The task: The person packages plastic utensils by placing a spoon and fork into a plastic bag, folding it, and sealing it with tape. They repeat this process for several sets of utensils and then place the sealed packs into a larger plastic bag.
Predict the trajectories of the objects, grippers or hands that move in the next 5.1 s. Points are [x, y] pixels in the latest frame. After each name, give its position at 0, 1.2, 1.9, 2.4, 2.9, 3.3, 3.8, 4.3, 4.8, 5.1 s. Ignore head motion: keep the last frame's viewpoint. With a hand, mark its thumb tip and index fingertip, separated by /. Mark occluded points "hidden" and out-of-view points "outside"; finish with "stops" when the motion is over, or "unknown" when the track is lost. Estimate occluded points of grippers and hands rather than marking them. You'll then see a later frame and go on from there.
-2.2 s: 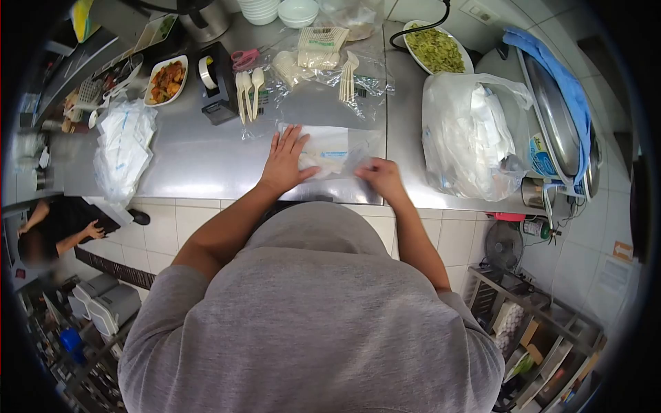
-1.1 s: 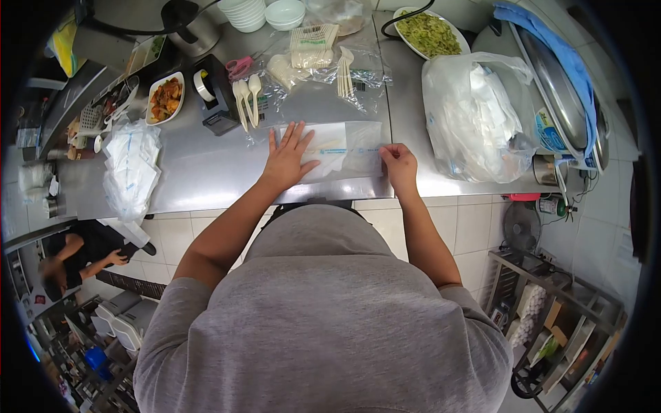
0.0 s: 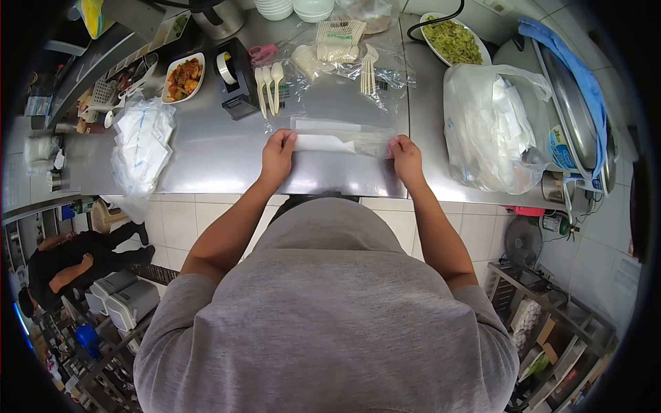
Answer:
clear plastic bag with napkin and utensils: [339, 139] [343, 143] [353, 139] [344, 144] [339, 144] [338, 140] [355, 135] [366, 134] [271, 101] [226, 153]
left hand: [294, 133]/[294, 135] [301, 153]/[295, 138] [300, 149]/[297, 140] [301, 150]/[296, 133] [302, 149]/[298, 133] [305, 150]/[300, 127] [332, 135]/[333, 130] [329, 121]/[373, 143] [236, 147]/[237, 120] [182, 183]/[181, 157]
right hand: [389, 140]/[391, 146] [331, 160]/[333, 130] [239, 121]/[244, 123] [307, 114]/[307, 120] [315, 131]/[323, 131] [325, 131]/[342, 130] [422, 144]/[422, 137] [362, 158]/[352, 150] [248, 134]/[251, 127] [226, 85]/[237, 87]

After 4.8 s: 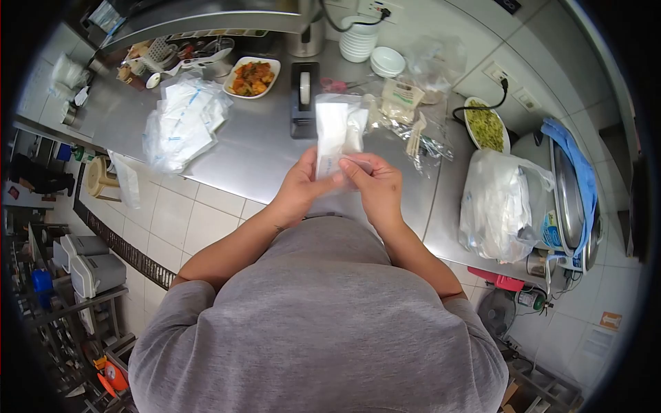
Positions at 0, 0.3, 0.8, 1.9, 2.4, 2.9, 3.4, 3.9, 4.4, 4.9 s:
clear plastic bag with napkin and utensils: [337, 134] [277, 165] [250, 146] [325, 168] [516, 204] stops
clear plastic bag with white napkin: hidden hidden hidden hidden hidden hidden [189, 105] [176, 95] [333, 152] [365, 180]
cream plastic fork: hidden hidden hidden hidden hidden [416, 137] [358, 139] [346, 128] [416, 182] [426, 178]
cream plastic spoon: [340, 120] [340, 120] [340, 120] [340, 120] [340, 120] [340, 120] [340, 120] [346, 116] [417, 177] [427, 177]
left hand: [333, 166]/[336, 143] [253, 177]/[257, 152] [217, 138]/[234, 131] [304, 155]/[320, 150] [399, 184]/[404, 177] [347, 186]/[349, 178] [190, 117]/[187, 109] [187, 108]/[185, 109] [376, 163]/[367, 153] [428, 168]/[430, 159]
right hand: [346, 159]/[345, 154] [313, 105]/[317, 110] [311, 131]/[313, 135] [323, 168]/[337, 164] [462, 209]/[463, 201] [420, 133]/[425, 134] [353, 128]/[361, 133] [342, 120]/[348, 124] [409, 186]/[414, 190] [442, 202]/[439, 199]

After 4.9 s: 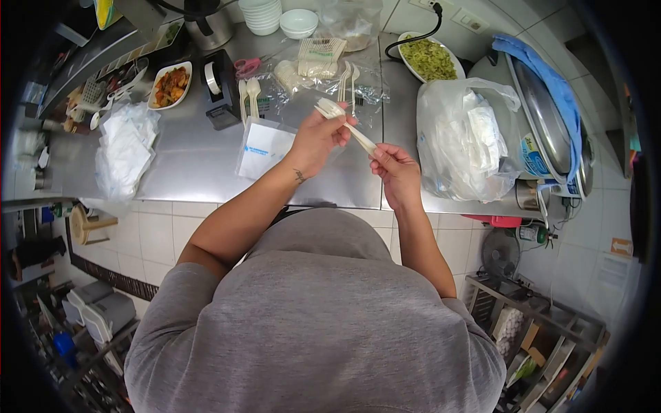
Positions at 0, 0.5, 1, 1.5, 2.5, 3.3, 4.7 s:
clear plastic bag with white napkin: [275, 151] [285, 156] [288, 167] [305, 171] [321, 176] [315, 158] [310, 150]
cream plastic fork: [348, 127] [357, 150] [356, 176] [361, 164] [321, 166] [314, 157] [307, 155]
cream plastic spoon: [348, 126] [355, 149] [356, 176] [358, 164] [319, 165] [314, 157] [307, 155]
left hand: [343, 116]/[346, 105] [307, 151]/[307, 134] [306, 162]/[304, 156] [318, 168]/[314, 168] [359, 162]/[360, 163] [302, 170]/[295, 136] [275, 173]/[272, 166]
right hand: [377, 149]/[374, 147] [390, 157]/[387, 155] [381, 173]/[380, 173] [390, 168]/[388, 166] [350, 162]/[347, 164] [361, 171]/[364, 146] [348, 171]/[349, 163]

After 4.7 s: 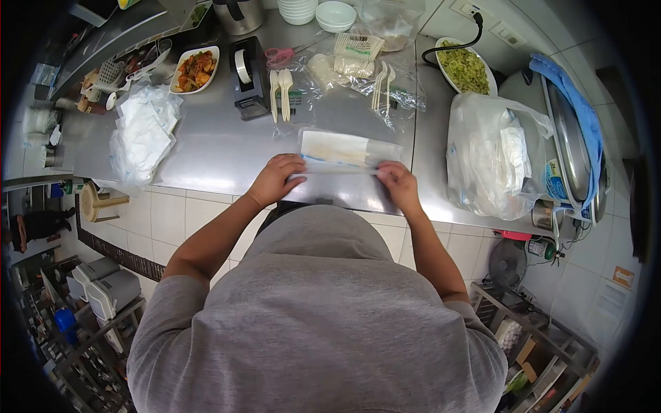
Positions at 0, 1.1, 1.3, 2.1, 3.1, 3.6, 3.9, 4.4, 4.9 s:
clear plastic bag with white napkin: [345, 154] [341, 159] [339, 159] [344, 156] [333, 160] [329, 159] [346, 159] [383, 145] [349, 143]
left hand: [305, 173]/[302, 164] [317, 162]/[318, 145] [315, 166]/[318, 149] [312, 174]/[313, 159] [313, 171]/[316, 154] [315, 171]/[312, 148] [314, 167]/[313, 149] [340, 171]/[345, 172] [343, 176]/[349, 154]
right hand: [379, 176]/[380, 168] [358, 176]/[358, 160] [356, 177]/[354, 160] [243, 106]/[246, 109] [321, 143]/[328, 149] [323, 147]/[333, 144] [399, 159]/[409, 153] [428, 138]/[416, 109] [354, 184]/[350, 175]

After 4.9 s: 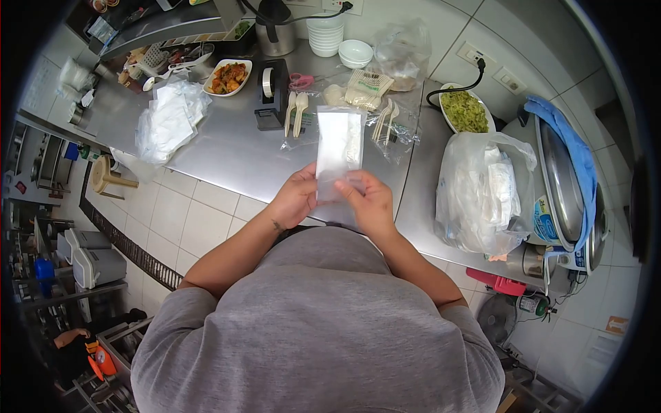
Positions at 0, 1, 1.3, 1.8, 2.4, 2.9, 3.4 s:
clear plastic bag with white napkin: [339, 153] [195, 128] [196, 118] [207, 116] [394, 160] [494, 186] [494, 186]
left hand: [327, 177]/[338, 162] [177, 128]/[191, 123] [178, 117]/[192, 114] [188, 114]/[204, 114] [257, 130]/[281, 127] [321, 151]/[326, 146] [179, 128]/[176, 123]
right hand: [335, 184]/[335, 177] [260, 110]/[262, 111] [290, 123]/[288, 128] [187, 114]/[198, 116] [378, 158]/[381, 157] [432, 181]/[432, 174] [355, 153]/[355, 150]

